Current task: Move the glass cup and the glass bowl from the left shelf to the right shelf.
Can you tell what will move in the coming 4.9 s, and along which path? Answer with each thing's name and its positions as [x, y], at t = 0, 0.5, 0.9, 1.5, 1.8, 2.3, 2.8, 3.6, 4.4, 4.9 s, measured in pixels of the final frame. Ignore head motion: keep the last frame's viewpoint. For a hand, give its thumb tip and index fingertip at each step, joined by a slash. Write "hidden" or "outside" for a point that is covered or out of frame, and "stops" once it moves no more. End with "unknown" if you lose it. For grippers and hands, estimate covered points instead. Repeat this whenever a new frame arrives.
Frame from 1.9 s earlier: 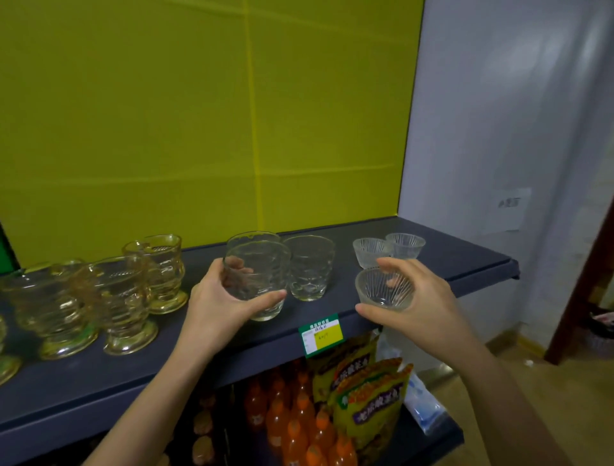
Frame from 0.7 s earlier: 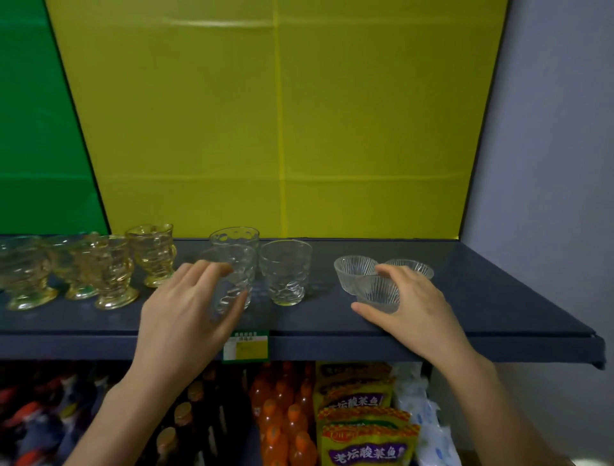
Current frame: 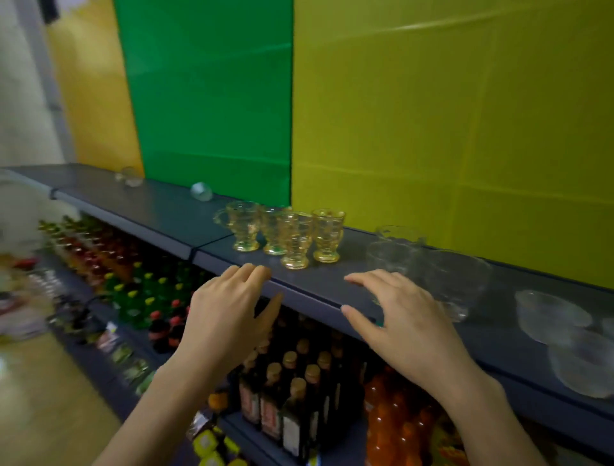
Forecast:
clear dimpled glass cup: [129, 177] [129, 177] [129, 177] [129, 177] [129, 177] [129, 177] [126, 174] [125, 166] [130, 196] [153, 226]
small ribbed glass bowl: [201, 191] [201, 191] [201, 191] [201, 191] [201, 191] [196, 191] [144, 176] [128, 173] [116, 213] [149, 267]
left hand: [278, 303]/[264, 289] [117, 278]/[109, 266] [64, 248]/[57, 241] [105, 200]/[107, 200] [138, 193]/[140, 190] [134, 188]/[142, 184] [119, 176]/[119, 159] [107, 169]/[122, 156] [97, 197]/[133, 184] [114, 230]/[163, 211]
right hand: [337, 298]/[334, 263] [142, 255]/[152, 232] [90, 224]/[103, 211] [136, 192]/[147, 183] [173, 186]/[188, 177] [182, 196]/[202, 186] [129, 180]/[149, 169] [112, 175]/[134, 165] [88, 208]/[127, 202] [129, 258]/[150, 248]

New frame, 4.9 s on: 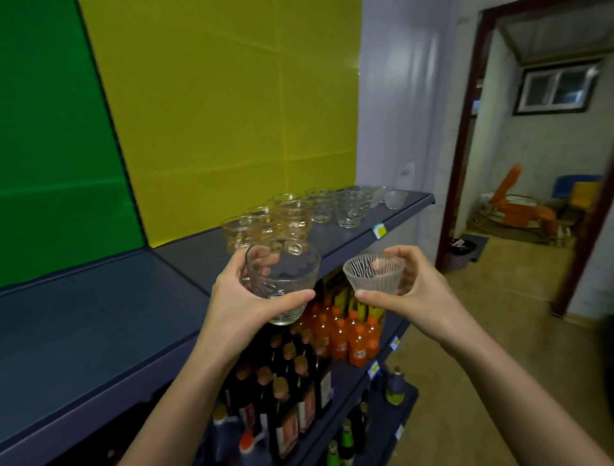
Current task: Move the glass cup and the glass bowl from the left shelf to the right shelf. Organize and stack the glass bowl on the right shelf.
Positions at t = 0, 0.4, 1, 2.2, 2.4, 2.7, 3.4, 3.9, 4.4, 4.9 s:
clear dimpled glass cup: [283, 281] [355, 221] [347, 205] [332, 214] stops
small ribbed glass bowl: [373, 276] [411, 225] [403, 202] [396, 178] [406, 170] [409, 177] [402, 189] stops
left hand: [316, 299]/[281, 253] [387, 226]/[350, 203] [374, 202]/[338, 192] [366, 195]/[337, 180] [388, 181]/[373, 177] [402, 179]/[390, 178] [397, 177]/[379, 177] [379, 191]/[366, 181] [373, 196]/[359, 188] [374, 191]/[356, 182]
right hand: [357, 295]/[379, 250] [400, 234]/[415, 207] [404, 210]/[403, 190] [409, 183]/[393, 167] [417, 174]/[403, 160] [420, 180]/[405, 169] [415, 192]/[398, 180] [395, 182]/[374, 176] [383, 189]/[366, 181] [382, 187]/[368, 180]

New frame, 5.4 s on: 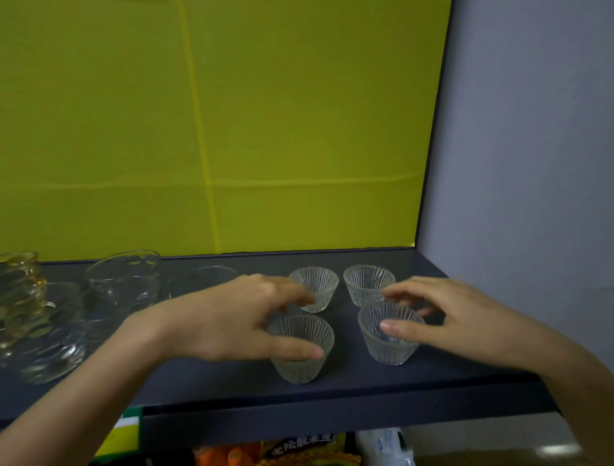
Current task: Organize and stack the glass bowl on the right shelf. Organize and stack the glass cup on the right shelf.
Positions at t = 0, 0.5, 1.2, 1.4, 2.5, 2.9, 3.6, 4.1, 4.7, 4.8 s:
clear dimpled glass cup: [206, 298] [206, 298] [206, 298] [206, 298] [206, 298] [206, 298] [201, 294] [187, 279] [115, 285] [115, 285]
small ribbed glass bowl: [299, 347] [309, 318] [317, 277] [317, 283] [312, 296] stops
small ribbed glass bowl: [390, 332] [399, 307] [369, 273] [369, 280] [375, 293] stops
left hand: [333, 359]/[331, 296] [336, 347]/[331, 276] [343, 284]/[313, 255] [343, 288]/[315, 262] [199, 240]/[195, 216] [83, 253]/[91, 227] [117, 274]/[141, 245] [121, 271]/[139, 245] outside/[67, 268] outside/[68, 273]
right hand: [388, 328]/[366, 288] [388, 328]/[378, 272] [352, 277]/[363, 244] [352, 285]/[363, 252] [266, 279]/[262, 251] [148, 298]/[175, 251] [165, 291]/[197, 244] [172, 277]/[187, 238] [63, 288]/[123, 256] [39, 310]/[117, 256]

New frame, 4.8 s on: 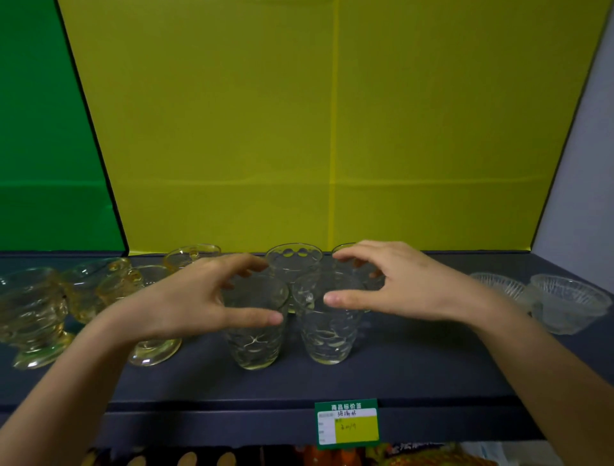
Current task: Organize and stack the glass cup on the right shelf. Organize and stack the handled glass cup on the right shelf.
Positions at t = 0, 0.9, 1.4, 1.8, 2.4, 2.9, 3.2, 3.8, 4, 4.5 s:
clear dimpled glass cup: [329, 320] [367, 297] [368, 223] [362, 253] [358, 264] [382, 281] [171, 285] stops
clear dimpled glass cup: [253, 325] [265, 285] [293, 220] [296, 251] [297, 264] [308, 282] [308, 284] hidden hidden hidden
clear dimpled glass cup: [294, 274] [294, 274] [294, 274] [294, 274] [297, 286] [307, 305] [308, 307] hidden hidden hidden
clear dimpled glass cup: [357, 277] [357, 277] [357, 277] [357, 277] [358, 286] [379, 305] [377, 306] [377, 306] hidden hidden
left hand: [278, 323]/[281, 266] [286, 311]/[279, 235] [330, 224]/[291, 180] [329, 253]/[298, 213] [324, 267]/[298, 228] [337, 287]/[309, 235] [348, 292]/[310, 233] [121, 212]/[130, 197] [29, 235]/[62, 215] [56, 292]/[124, 252]
right hand: [327, 301]/[321, 252] [346, 303]/[348, 240] [346, 217]/[369, 182] [339, 252]/[362, 212] [338, 263]/[355, 224] [361, 281]/[372, 233] [368, 282]/[369, 224] [204, 233]/[206, 210] [118, 240]/[136, 216] [154, 262]/[179, 232]

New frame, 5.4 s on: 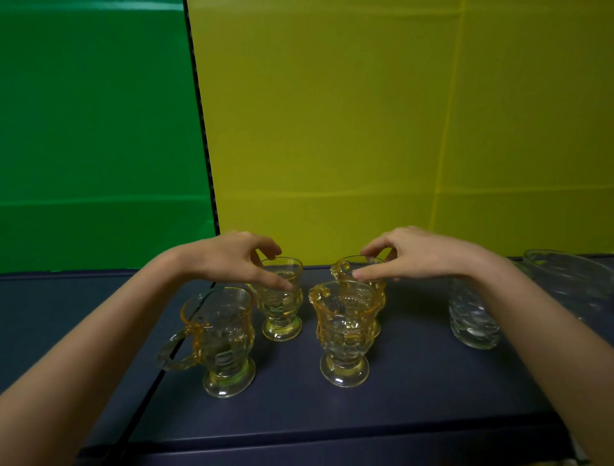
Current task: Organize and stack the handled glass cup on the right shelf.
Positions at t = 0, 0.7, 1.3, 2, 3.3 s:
amber handled glass cup: [222, 341] [222, 341] [222, 341] [233, 338] [278, 330]
amber handled glass cup: [345, 332] [345, 332] [345, 332] [350, 331] [364, 325]
amber handled glass cup: [361, 294] [353, 287] stops
left hand: [296, 285]/[287, 251] [290, 280]/[283, 250] [280, 267]/[269, 244] [241, 334]/[242, 282] [283, 328]/[279, 273]
right hand: [348, 274]/[354, 251] [334, 274]/[342, 245] [335, 252]/[341, 233] [314, 323]/[329, 273] [361, 320]/[344, 270]

